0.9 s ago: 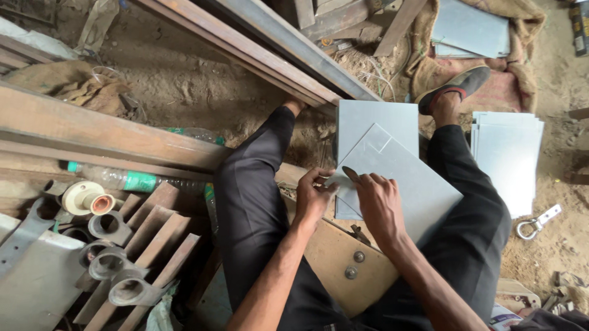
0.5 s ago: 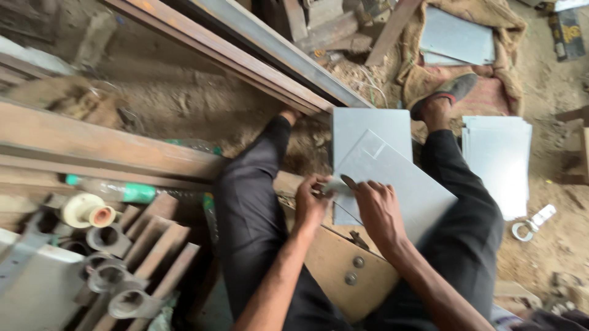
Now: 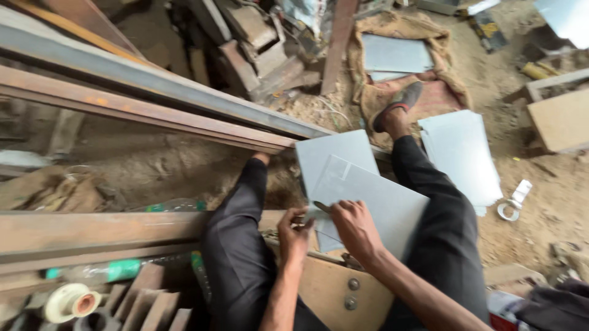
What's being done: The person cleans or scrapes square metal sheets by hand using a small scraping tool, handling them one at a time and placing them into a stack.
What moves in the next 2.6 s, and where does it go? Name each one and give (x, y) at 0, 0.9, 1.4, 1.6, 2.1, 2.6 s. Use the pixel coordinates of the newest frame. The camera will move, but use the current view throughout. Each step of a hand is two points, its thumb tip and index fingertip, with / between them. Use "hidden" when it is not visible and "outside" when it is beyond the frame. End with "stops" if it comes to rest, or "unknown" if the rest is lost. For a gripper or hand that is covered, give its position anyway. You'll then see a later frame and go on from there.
small metal scraping tool: (322, 207) (320, 206) (322, 209) (308, 200) (306, 201) (301, 198)
right hand: (337, 218)/(335, 217) (330, 217)/(327, 212) (333, 217)/(332, 215) (320, 209)/(322, 210) (322, 209)/(317, 205) (316, 201)/(315, 206)

